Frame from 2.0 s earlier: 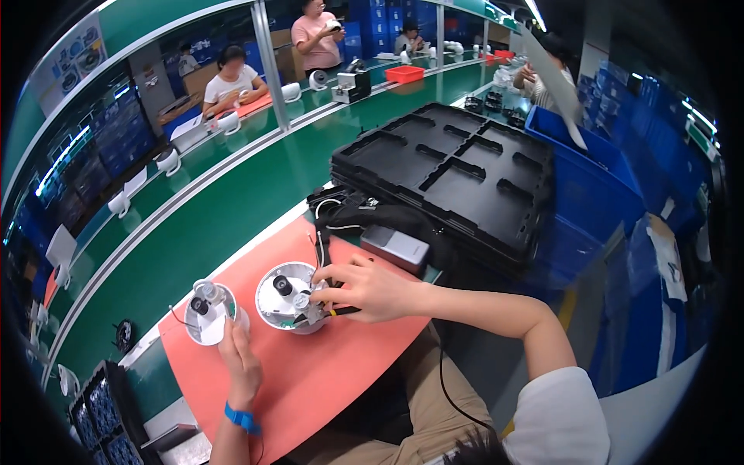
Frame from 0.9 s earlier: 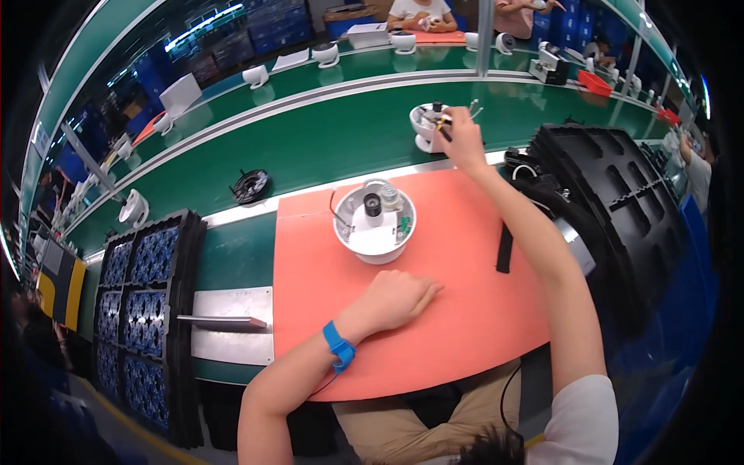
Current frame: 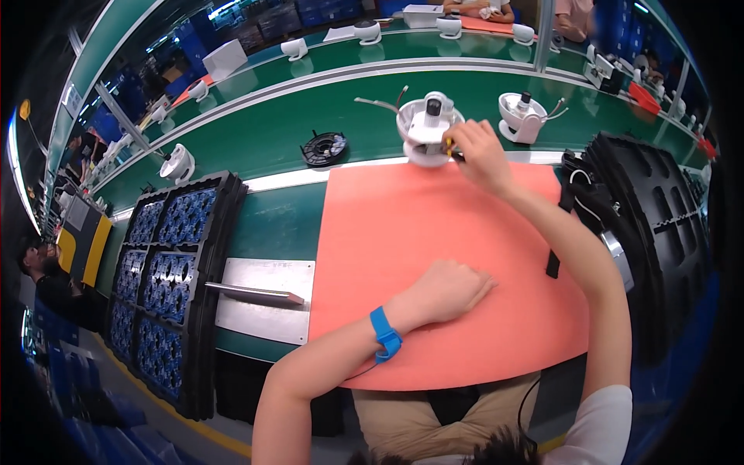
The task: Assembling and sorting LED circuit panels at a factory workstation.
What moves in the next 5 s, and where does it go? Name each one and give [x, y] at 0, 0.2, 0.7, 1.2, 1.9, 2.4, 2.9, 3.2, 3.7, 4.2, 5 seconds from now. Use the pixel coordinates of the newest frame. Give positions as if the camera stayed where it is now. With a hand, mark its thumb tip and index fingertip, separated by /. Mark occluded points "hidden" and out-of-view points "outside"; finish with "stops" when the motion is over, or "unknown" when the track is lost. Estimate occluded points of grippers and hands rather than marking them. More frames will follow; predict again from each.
white dome camera housing: [429, 129] [437, 109] [542, 112] stops
black and yellow cutting pliers: [451, 148] [448, 118] [429, 197] [427, 196] [430, 195] [435, 190] [442, 188] [442, 190] [452, 186] [456, 178] [314, 141]
left hand: [488, 285]/[470, 287] [491, 285]/[472, 288] [487, 318]/[471, 318] [471, 364]/[474, 356] [438, 392]/[439, 386] [425, 292]/[419, 284] [433, 293]/[433, 253] [440, 273]/[433, 254] [465, 240]/[448, 241] [454, 217]/[444, 219] [445, 236]/[440, 215]
right hand: [455, 156]/[448, 141] [453, 125]/[450, 114] [438, 205]/[440, 190] [436, 204]/[438, 190] [438, 202]/[440, 191] [437, 201]/[442, 187] [450, 196]/[455, 187] [451, 199]/[460, 191] [456, 194]/[466, 192] [445, 178]/[438, 189] [328, 148]/[331, 132]

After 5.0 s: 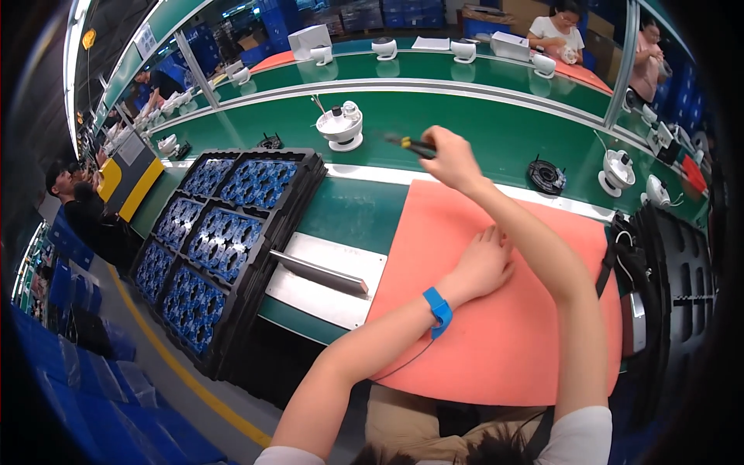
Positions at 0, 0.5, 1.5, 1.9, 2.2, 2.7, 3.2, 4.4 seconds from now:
white dome camera housing: [341, 127] [350, 123] [542, 240] [542, 240] [539, 241] [538, 238] [552, 174] [569, 162]
black and yellow cutting pliers: [410, 144] [342, 144] [599, 234] [595, 211] [594, 215] [605, 261] [598, 215] [701, 289]
left hand: [507, 262]/[507, 241] [517, 268]/[518, 239] [501, 230]/[480, 236] [502, 202]/[489, 209] [502, 203]/[490, 210] [468, 197]/[457, 211] [463, 227]/[449, 232] [451, 226]/[440, 227]
right hand: [422, 154]/[428, 140] [373, 148]/[365, 129] [582, 236]/[587, 211] [558, 205]/[552, 187] [556, 209]/[551, 193] [550, 271]/[554, 245] [556, 205]/[549, 193] [693, 288]/[706, 292]

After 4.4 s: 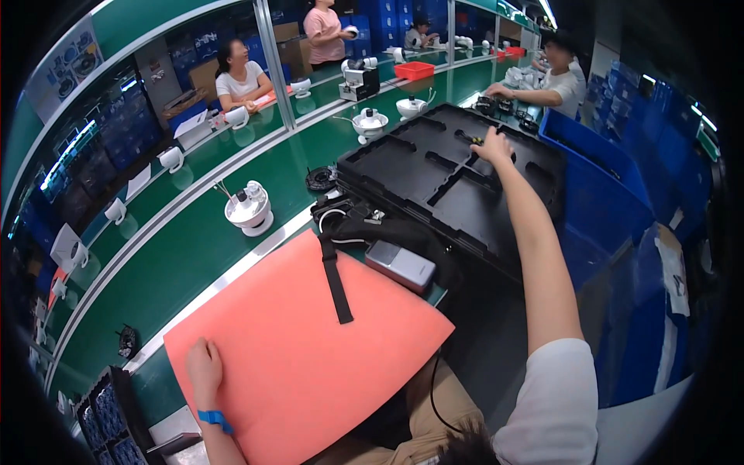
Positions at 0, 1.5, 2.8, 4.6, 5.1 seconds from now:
black and yellow cutting pliers: [478, 143] [488, 136] [591, 73] hidden hidden
left hand: [209, 343]/[206, 349] [324, 395]/[325, 395] [389, 413]/[393, 410] unknown
right hand: [471, 149]/[492, 133] [490, 153]/[492, 151] [492, 264]/[489, 246] unknown

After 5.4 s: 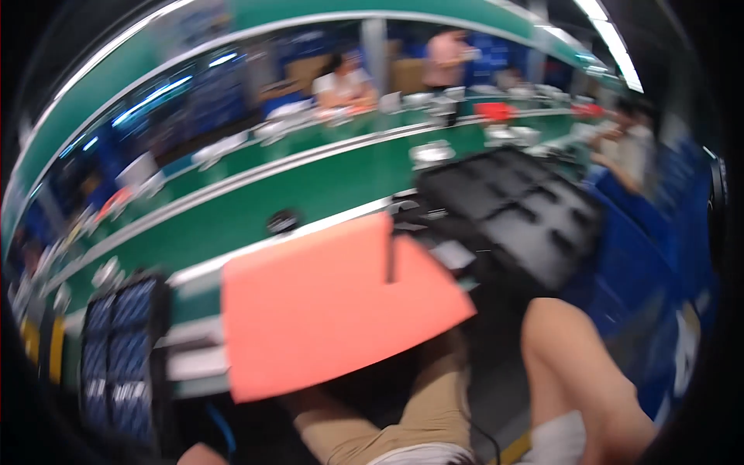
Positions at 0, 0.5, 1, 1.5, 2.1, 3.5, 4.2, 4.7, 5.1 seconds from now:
left hand: outside outside [321, 461]/[339, 453] [335, 419]/[343, 409] [332, 343]/[328, 326] [312, 346]/[294, 323] [181, 359]/[151, 343] [172, 358]/[145, 343] [156, 360]/[142, 360]

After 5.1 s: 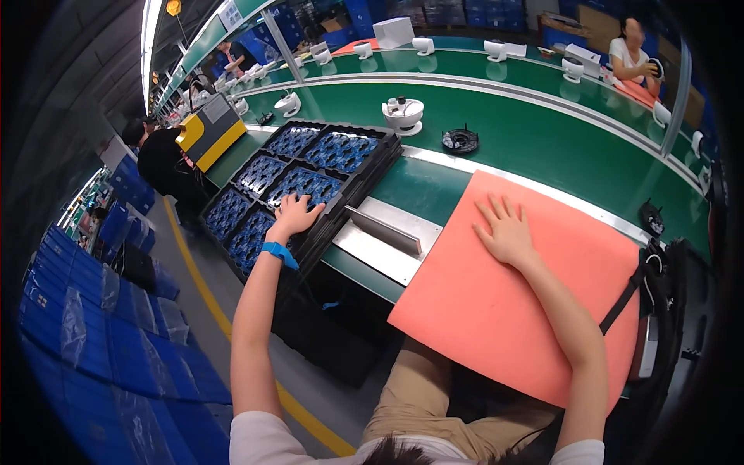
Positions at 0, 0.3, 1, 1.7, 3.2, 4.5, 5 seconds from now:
blue LED circuit panel: [306, 191] [289, 154] [516, 210] [537, 230] [544, 230] [545, 230] [541, 270]
blue LED circuit panel: [341, 151] [341, 151] [341, 151] [342, 148] [427, 187] stops
blue LED circuit panel: [257, 244] [257, 244] [257, 244] [257, 244] [257, 244] [243, 223] [339, 222]
left hand: [323, 208]/[307, 198] [298, 176]/[287, 181] [365, 163]/[358, 158] [356, 161]/[338, 164] [351, 156]/[339, 146] [254, 239]/[239, 240] [339, 272]/[330, 229]
right hand: [477, 225]/[481, 201] [475, 225]/[480, 202] [530, 178]/[529, 177] [553, 203]/[557, 201] [568, 203]/[569, 204] [565, 200]/[564, 202] [538, 206]/[535, 206]

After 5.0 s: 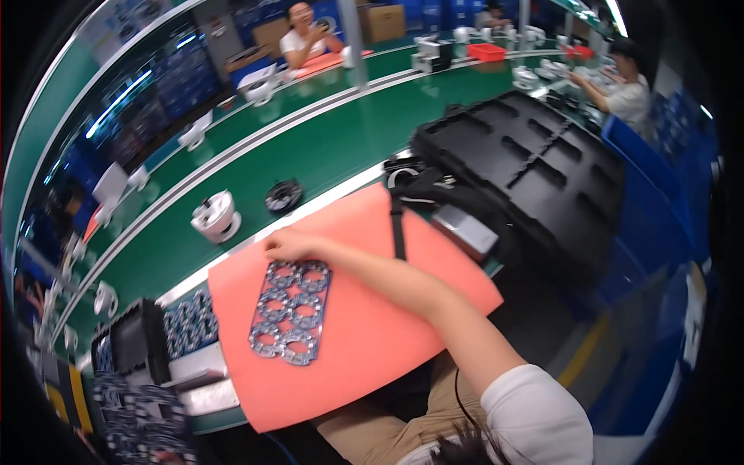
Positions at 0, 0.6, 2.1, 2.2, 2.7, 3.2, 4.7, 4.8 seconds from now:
blue LED circuit panel: [291, 310] [291, 310] [303, 311] [302, 313] [311, 310] [321, 309] stops
blue LED circuit panel: [142, 421] [393, 249] [422, 217] stops
left hand: [185, 445]/[155, 423] [317, 368]/[295, 337] [260, 269]/[280, 267] [254, 270]/[274, 266] [245, 275]/[275, 267] [249, 274]/[281, 265] stops
right hand: [263, 257]/[265, 256] [378, 181]/[381, 160] [312, 260]/[310, 256] [311, 260]/[308, 257] [275, 275]/[271, 269] [274, 277]/[268, 271] [293, 267]/[289, 262] [294, 265]/[290, 260]

